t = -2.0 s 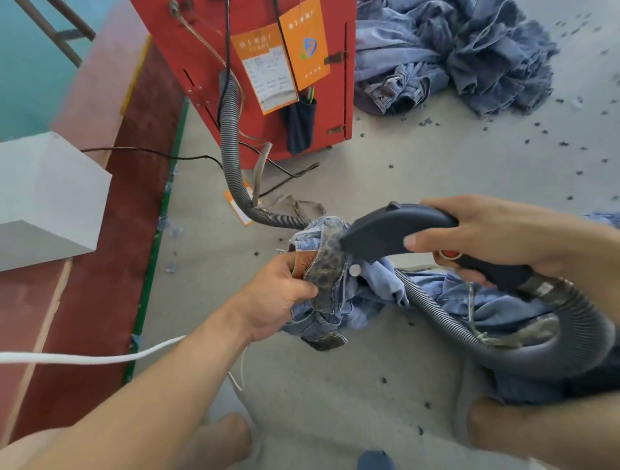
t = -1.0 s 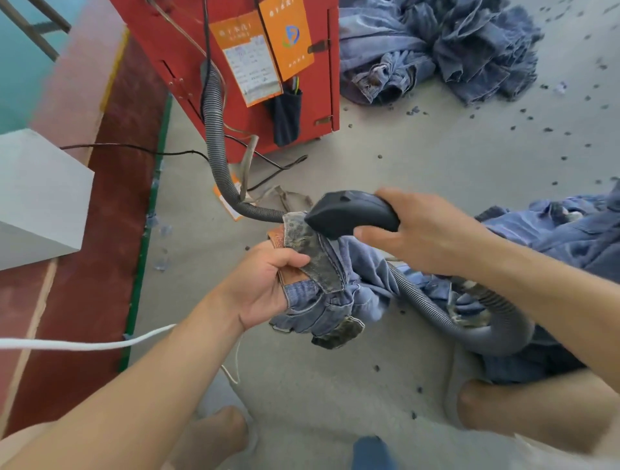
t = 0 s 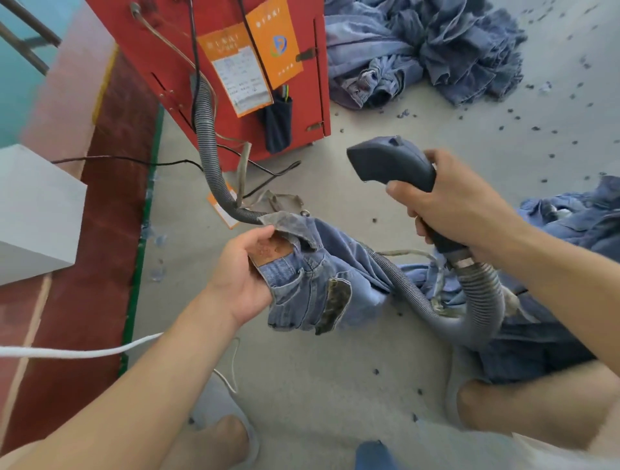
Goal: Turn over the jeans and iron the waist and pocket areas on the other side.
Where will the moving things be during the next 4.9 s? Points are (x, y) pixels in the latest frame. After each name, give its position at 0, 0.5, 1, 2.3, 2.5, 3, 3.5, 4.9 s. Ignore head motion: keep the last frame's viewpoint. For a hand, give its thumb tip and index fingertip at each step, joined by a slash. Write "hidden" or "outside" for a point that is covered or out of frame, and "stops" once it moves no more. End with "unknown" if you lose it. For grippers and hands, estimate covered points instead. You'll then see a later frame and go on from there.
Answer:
blue jeans with brown leather patch: (320, 273) (324, 275) (321, 266) (323, 283) (323, 276) (330, 272) (326, 327) (306, 284)
black handheld ironing tool with gray hose: (407, 172) (387, 193) (395, 197) (411, 245) (387, 255) (385, 232) (417, 146) (364, 239)
left hand: (280, 236)/(301, 227) (295, 237)/(312, 232) (304, 258)/(318, 233) (282, 237)/(305, 245) (291, 228)/(318, 235) (314, 274)/(313, 254) (251, 268)/(318, 304) (271, 260)/(292, 258)
right hand: (393, 181)/(408, 161) (378, 215)/(359, 198) (394, 207)/(369, 181) (414, 259)/(409, 242) (386, 265)/(384, 248) (379, 240)/(382, 234) (416, 169)/(418, 139) (359, 253)/(355, 231)

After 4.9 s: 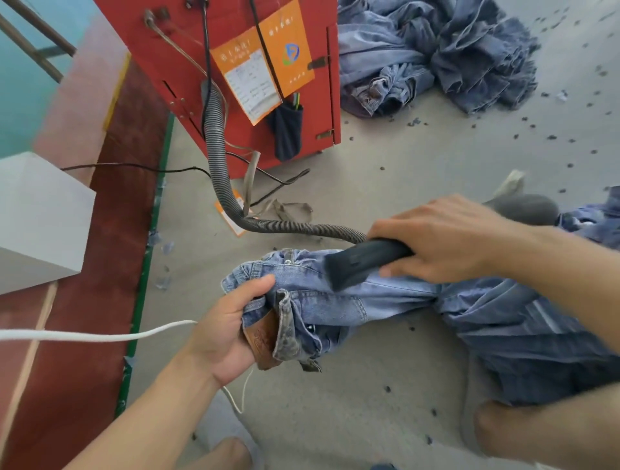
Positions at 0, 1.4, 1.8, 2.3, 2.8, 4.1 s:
blue jeans with brown leather patch: (320, 300) (320, 286) (315, 302) (315, 311) (322, 306) (308, 318)
black handheld ironing tool with gray hose: (383, 254) (367, 179) (326, 237) (336, 258) (383, 212) (396, 257)
left hand: (284, 275)/(305, 272) (271, 285)/(291, 253) (236, 229)/(317, 256) (241, 242)/(317, 265) (285, 295)/(306, 276) (279, 296)/(293, 302)
right hand: (378, 269)/(373, 244) (370, 205)/(374, 175) (329, 263)/(329, 230) (332, 285)/(338, 253) (382, 230)/(388, 212) (389, 275)/(405, 253)

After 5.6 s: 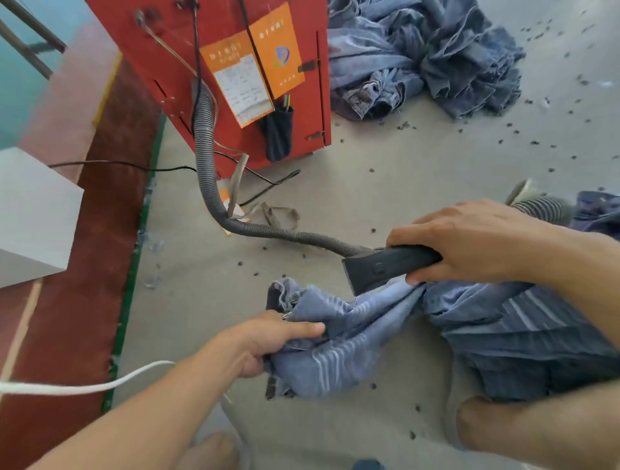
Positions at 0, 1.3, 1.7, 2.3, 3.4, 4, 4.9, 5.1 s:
blue jeans with brown leather patch: (337, 337) (323, 312) (317, 295) (296, 318) (309, 296) (314, 290) (320, 287) (315, 295)
black handheld ironing tool with gray hose: (399, 264) (388, 253) (373, 220) (312, 262) (363, 184) (341, 211) (353, 205) (342, 228)
left hand: (327, 332)/(320, 335) (277, 258)/(321, 275) (269, 239)/(304, 248) (250, 242)/(296, 249) (301, 259)/(306, 248) (308, 244)/(313, 224) (325, 257)/(313, 235) (325, 260)/(320, 234)
right hand: (403, 280)/(396, 253) (393, 269)/(381, 242) (372, 242)/(372, 211) (311, 283)/(321, 255) (349, 201)/(375, 194) (328, 223)/(355, 210) (346, 228)/(382, 213) (336, 248)/(368, 231)

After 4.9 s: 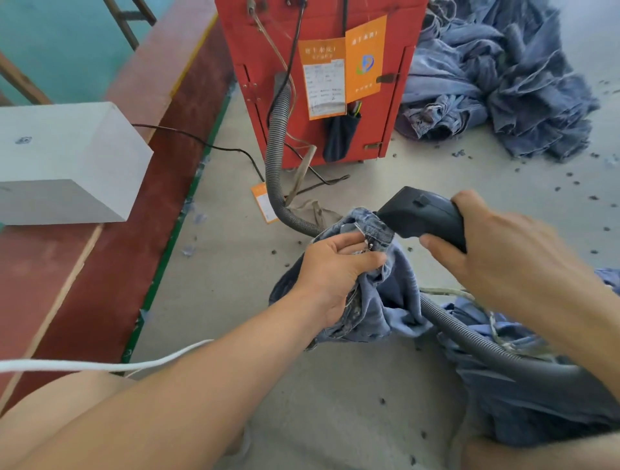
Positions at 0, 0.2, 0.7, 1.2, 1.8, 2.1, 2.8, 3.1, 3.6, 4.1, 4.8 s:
blue jeans with brown leather patch: (373, 289) (370, 295) (383, 292) (383, 291) (370, 299) (374, 289) (375, 299) (378, 300) (377, 304) (387, 297) (368, 297)
black handheld ironing tool with gray hose: (434, 217) (420, 236) (437, 205) (465, 201) (475, 215) (436, 222) (423, 235) (435, 236) (404, 233) (423, 199) (458, 208)
left hand: (385, 261)/(376, 238) (383, 264)/(388, 238) (380, 278)/(389, 241) (371, 289)/(386, 245) (360, 246)/(370, 246) (357, 240)/(384, 250) (358, 218)/(375, 240) (343, 221)/(380, 247) (328, 218)/(389, 244) (372, 229)/(397, 255) (360, 276)/(359, 263)
right hand: (423, 237)/(461, 230) (411, 254)/(444, 245) (421, 224)/(450, 221) (446, 214)/(468, 217) (459, 230)/(480, 230) (425, 236)/(445, 234) (414, 248)/(435, 247) (427, 252)/(448, 249) (396, 248)/(416, 242) (409, 212)/(432, 210) (440, 224)/(469, 223)

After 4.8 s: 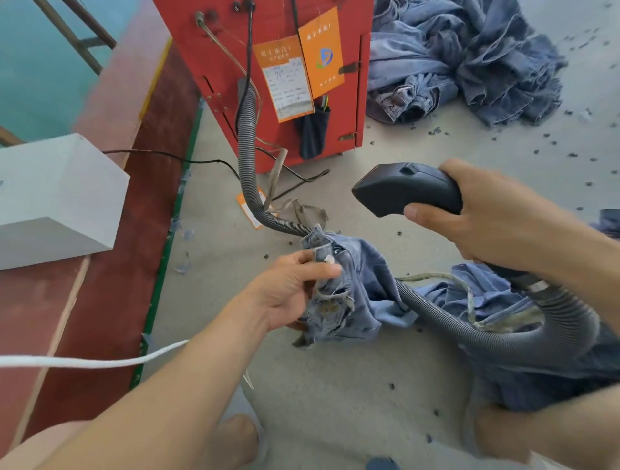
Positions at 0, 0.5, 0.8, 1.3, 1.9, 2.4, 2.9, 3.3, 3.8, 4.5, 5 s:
blue jeans with brown leather patch: (354, 289) (345, 285) (354, 282) (357, 290) (357, 280) (346, 276) (357, 274) (359, 283) (363, 274) (362, 285) (362, 285)
black handheld ironing tool with gray hose: (421, 189) (411, 241) (396, 219) (403, 239) (397, 209) (391, 206) (419, 197) (422, 191) (429, 185) (409, 219) (421, 196)
left hand: (341, 270)/(341, 256) (323, 245)/(337, 237) (319, 233)/(344, 240) (294, 205)/(350, 225) (295, 204)/(350, 222) (277, 201)/(330, 211) (340, 230)/(360, 232) (353, 246)/(336, 231) (353, 241)/(353, 223) (356, 264)/(354, 234) (357, 271)/(357, 242)
right hand: (406, 208)/(434, 203) (405, 261)/(422, 245) (389, 236)/(404, 227) (395, 260)/(411, 242) (388, 229)/(412, 219) (386, 234)/(412, 214) (408, 222)/(435, 212) (410, 213)/(432, 199) (412, 197)/(426, 198) (395, 231)/(409, 231) (408, 210)/(421, 212)

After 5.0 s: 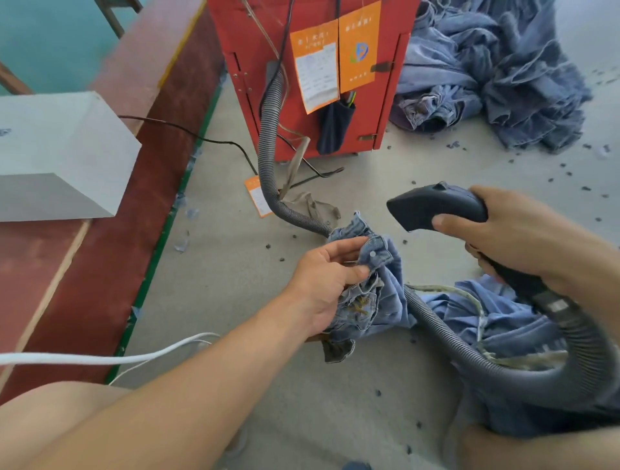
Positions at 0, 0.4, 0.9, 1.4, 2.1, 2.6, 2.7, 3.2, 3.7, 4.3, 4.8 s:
blue jeans with brown leather patch: (373, 289) (375, 292) (374, 284) (374, 288) (378, 324) (363, 298) (363, 295) (370, 289) (359, 313) (364, 308) (343, 297)
black handheld ironing tool with gray hose: (450, 206) (458, 201) (427, 225) (438, 210) (442, 211) (449, 208) (457, 209) (473, 187) (474, 185) (421, 257) (451, 221)
left hand: (369, 274)/(374, 244) (366, 261)/(373, 238) (372, 263)/(369, 226) (379, 284)/(394, 241) (390, 285)/(401, 297) (339, 223)/(369, 225) (318, 216)/(356, 215) (332, 218)/(395, 236) (399, 280)/(391, 279) (342, 225)/(390, 242) (396, 316)/(372, 340)
right hand: (434, 219)/(447, 222) (438, 213)/(454, 215) (412, 240)/(432, 239) (423, 223)/(436, 228) (423, 256)/(433, 242) (427, 243)/(439, 222) (449, 234)/(447, 222) (460, 211)/(473, 208) (460, 205)/(474, 206) (418, 289)/(412, 262) (445, 247)/(446, 180)

